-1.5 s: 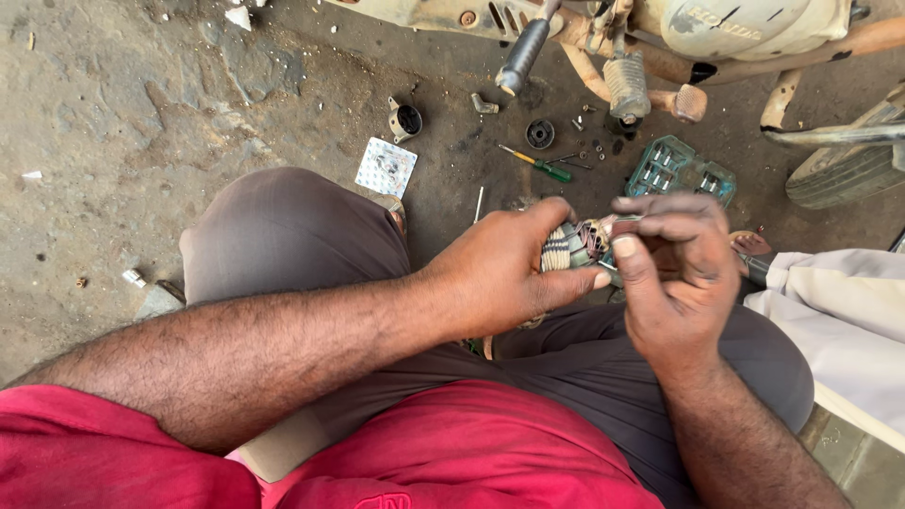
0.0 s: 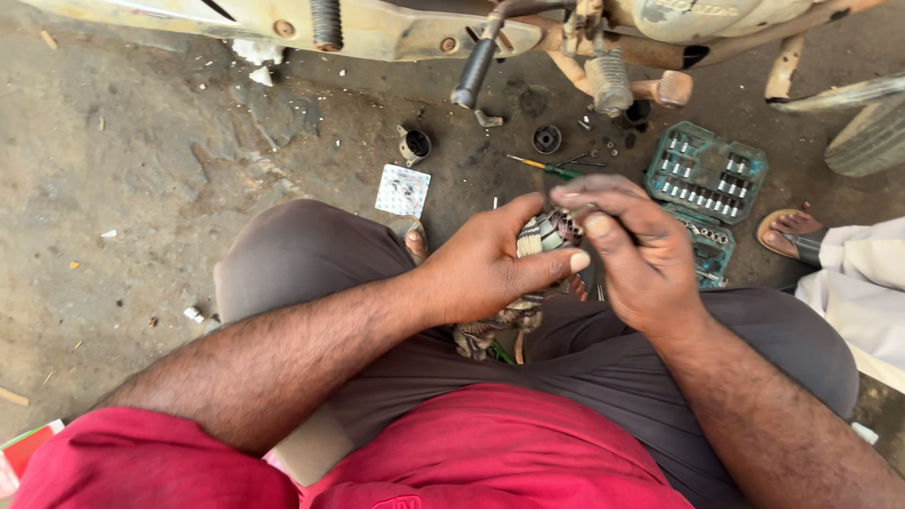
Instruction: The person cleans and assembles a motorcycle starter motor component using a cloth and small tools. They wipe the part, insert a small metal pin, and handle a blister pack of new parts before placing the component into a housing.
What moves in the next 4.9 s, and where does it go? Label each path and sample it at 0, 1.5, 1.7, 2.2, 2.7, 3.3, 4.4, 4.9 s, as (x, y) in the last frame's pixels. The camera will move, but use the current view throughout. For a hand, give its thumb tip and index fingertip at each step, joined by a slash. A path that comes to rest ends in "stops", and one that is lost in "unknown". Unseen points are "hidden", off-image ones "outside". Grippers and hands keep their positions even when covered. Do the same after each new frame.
starter motor armature: (549, 235) (536, 263) (537, 270) (517, 259) (540, 306) (525, 239) (510, 178) (519, 187)
striped beige cloth: (495, 328) (505, 350) (507, 341) (502, 333) (509, 375) (469, 343) (592, 260) (643, 227)
small piece of sandpaper: (577, 212) (566, 245) (571, 252) (567, 272) (564, 291) (551, 196) hidden hidden
left hand: (573, 266)/(564, 224) (563, 302)/(576, 251) (545, 312)/(574, 269) (538, 294)/(548, 264) (524, 333)/(551, 339) (535, 275)/(523, 242) (514, 152)/(566, 180) (542, 205)/(551, 183)
right hand: (591, 223)/(571, 209) (576, 251)/(563, 234) (582, 266)/(569, 232) (552, 231)/(526, 207) (592, 288)/(559, 275) (563, 190)/(543, 181) (628, 314)/(627, 296) (709, 222)/(703, 217)

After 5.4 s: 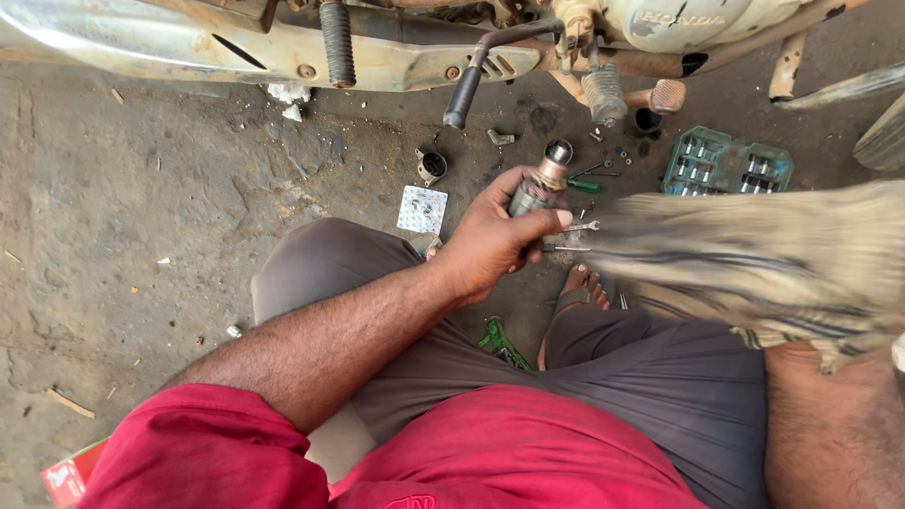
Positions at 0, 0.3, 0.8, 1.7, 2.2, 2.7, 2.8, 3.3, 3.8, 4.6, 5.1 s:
starter motor armature: (542, 191) (560, 240) (563, 269) (550, 265) (529, 266) (545, 271) (551, 289) (525, 205) (535, 216) (717, 199) (736, 184)
striped beige cloth: (764, 262) (642, 252) (606, 256) (570, 288) (555, 230) (672, 239) (652, 208) (560, 158) (566, 170) (548, 216) (603, 218)
left hand: (560, 220)/(554, 190) (566, 272)/(565, 216) (538, 282)/(538, 245) (527, 277)/(531, 242) (528, 302)/(536, 249) (544, 310)/(574, 210) (551, 329)/(586, 238) (551, 230)/(549, 206) (543, 225)/(547, 199) (543, 277)/(542, 270) (596, 265)/(603, 245)
right hand: (835, 239)/(803, 221) (658, 287)/(659, 263) (638, 200)/(614, 203) (579, 252)/(561, 250) (574, 263)/(572, 246) (711, 181)/(674, 179) (676, 185)/(639, 174) (556, 270)/(566, 231) (551, 263)/(547, 275) (711, 186)/(704, 196) (712, 181)/(714, 169)

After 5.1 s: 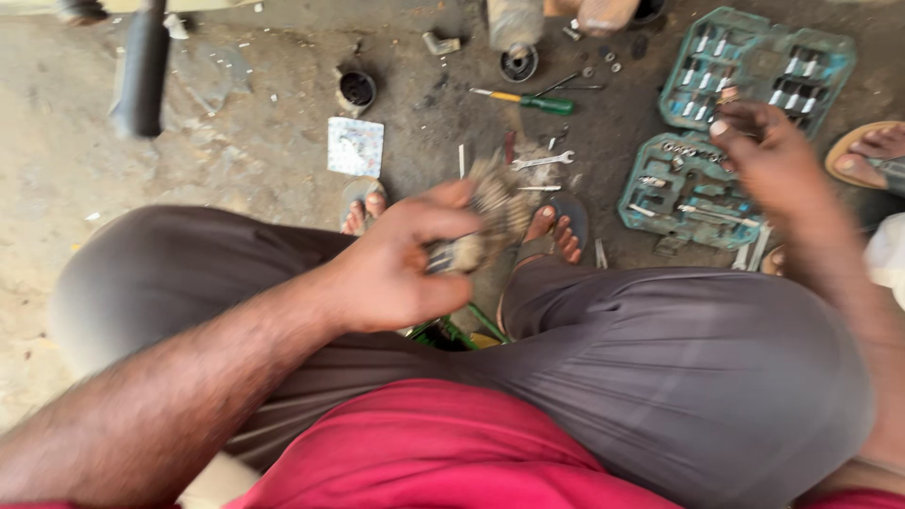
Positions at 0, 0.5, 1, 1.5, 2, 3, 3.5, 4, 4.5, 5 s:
striped beige cloth: (485, 219) (686, 182) (645, 139) (618, 190) (584, 217) (520, 314) (293, 424) (486, 361) (485, 386) (520, 397)
blister pack of parts: (355, 147) (355, 147) (355, 147) (355, 147) (341, 157) (216, 148) (272, 235) (491, 213) (476, 244) (494, 274)
left hand: (472, 285)/(481, 260) (605, 79)/(662, 23) (555, 318)/(638, 208) (293, 171)/(313, 111) (333, 173)/(324, 102) (207, 132)/(175, 118) (164, 324)/(189, 242) (434, 340)/(355, 236) (433, 364)/(412, 262) (420, 386)/(420, 313)
right hand: (700, 118)/(712, 94) (710, 133)/(691, 73) (624, 101)/(622, 78) (619, 108)/(612, 115) (579, 179)/(584, 201) (528, 294)/(528, 278) (274, 463)/(276, 386) (471, 327)/(468, 295) (475, 364)/(466, 327) (512, 347)/(500, 322)

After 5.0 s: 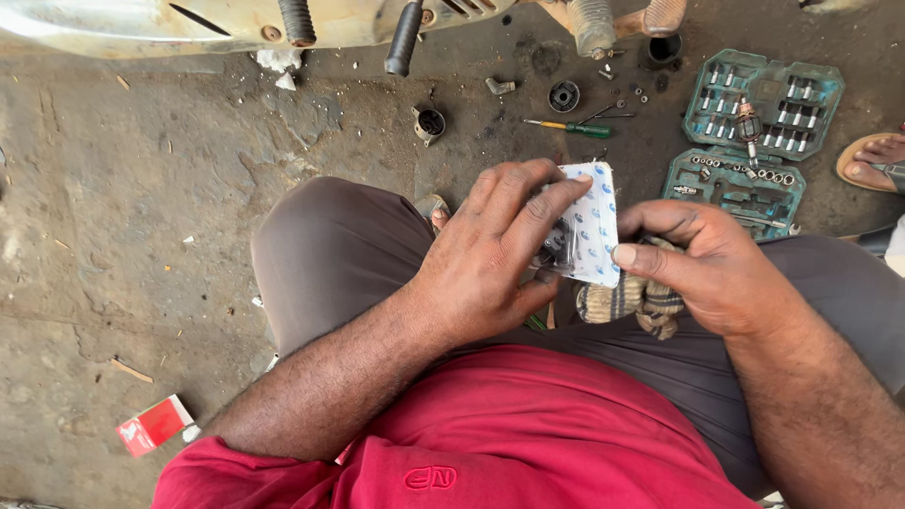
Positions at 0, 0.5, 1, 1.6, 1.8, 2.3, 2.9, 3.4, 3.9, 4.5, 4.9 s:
striped beige cloth: (629, 298) (634, 305) (616, 276) (591, 303) (578, 306) (576, 307) (562, 315) (565, 300) (568, 284) (578, 276) (568, 283)
blister pack of parts: (583, 226) (583, 251) (566, 203) (568, 233) (570, 226) (567, 235) (553, 223) (574, 157) (569, 193) (578, 189) (566, 198)
left hand: (552, 282)/(582, 180) (543, 300)/(587, 210) (574, 265)/(567, 161) (554, 255)/(569, 175) (562, 258)/(578, 185) (533, 210)/(567, 176) (511, 223)/(524, 189) (552, 181)/(530, 121) (540, 225)/(522, 155) (535, 208)/(521, 185) (531, 215)/(511, 195)
right hand: (621, 253)/(605, 241) (625, 250)/(606, 244) (605, 232)/(611, 225) (583, 250)/(587, 254) (575, 255)/(576, 251) (602, 247)/(589, 229) (548, 280)/(574, 193) (555, 183)/(583, 126) (588, 223)/(587, 182) (596, 212)/(589, 186) (586, 216)/(576, 189)

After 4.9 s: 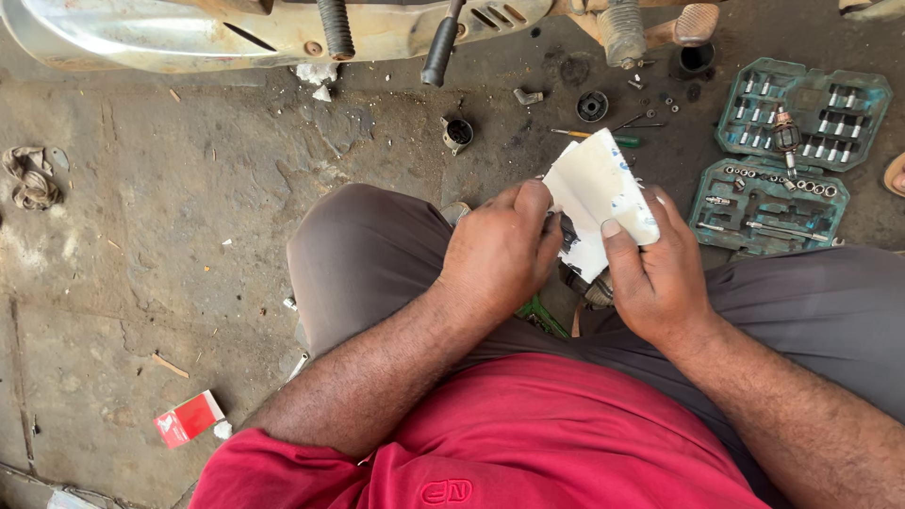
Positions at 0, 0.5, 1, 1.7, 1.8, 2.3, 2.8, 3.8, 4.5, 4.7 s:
striped beige cloth: (594, 290) (602, 281) (615, 298) (605, 314) (602, 316) (584, 316) (594, 304) (608, 291) (613, 301) (613, 307)
blister pack of parts: (594, 205) (604, 202) (587, 214) (581, 243) (580, 244) (574, 241) (578, 234) (585, 220) (577, 235) (569, 245)
torn piece of backing card: hidden hidden hidden hidden hidden hidden (543, 198) (525, 170) (522, 197) (507, 240)
left hand: (558, 222)/(539, 202) (534, 191)/(521, 189) (572, 247)/(576, 149) (583, 253)/(593, 192) (578, 252)/(584, 200) (576, 203)/(563, 194) (540, 186)/(535, 175) (518, 190)/(524, 164) (541, 200)/(524, 117) (537, 191)/(510, 192)
right hand: (613, 224)/(604, 197) (647, 213)/(631, 181) (599, 248)/(626, 159) (587, 264)/(584, 213) (584, 267)/(582, 209) (585, 253)/(575, 213) (608, 230)/(595, 203) (623, 215)/(608, 188) (618, 227)/(600, 205) (610, 231)/(593, 212)

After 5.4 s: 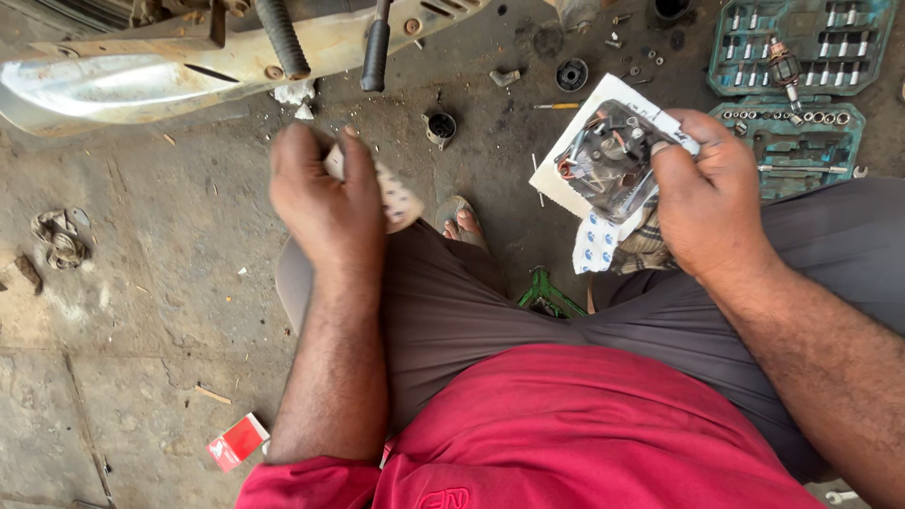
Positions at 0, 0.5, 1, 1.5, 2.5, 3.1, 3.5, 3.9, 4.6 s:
striped beige cloth: (643, 247) (623, 262) (610, 266) (604, 268) (602, 265) (599, 266) (600, 274) (599, 281) (677, 238)
blister pack of parts: (608, 156) (579, 186) (565, 201) (549, 209) (546, 205) (544, 208) (555, 219) (551, 229) (624, 151)
torn piece of backing card: (385, 195) (481, 33) stops
carbon brush with copper wire: hidden hidden hidden hidden (488, 192) (471, 178) (509, 215) (514, 228) (469, 173)
left hand: (343, 131)/(335, 159) (519, 207)/(524, 185) (526, 222)/(522, 204) (489, 198)/(491, 197) (535, 218)/(513, 164) (500, 187)/(487, 151) (517, 214)/(523, 189) (521, 227)/(518, 202) (466, 196)/(459, 184)
right hand: (657, 150)/(637, 138) (624, 170)/(608, 158) (604, 187)/(584, 169) (592, 193)/(576, 176) (589, 192)/(570, 179) (588, 197)/(569, 177) (578, 214)/(565, 185) (573, 219)/(557, 191) (664, 154)/(660, 122)

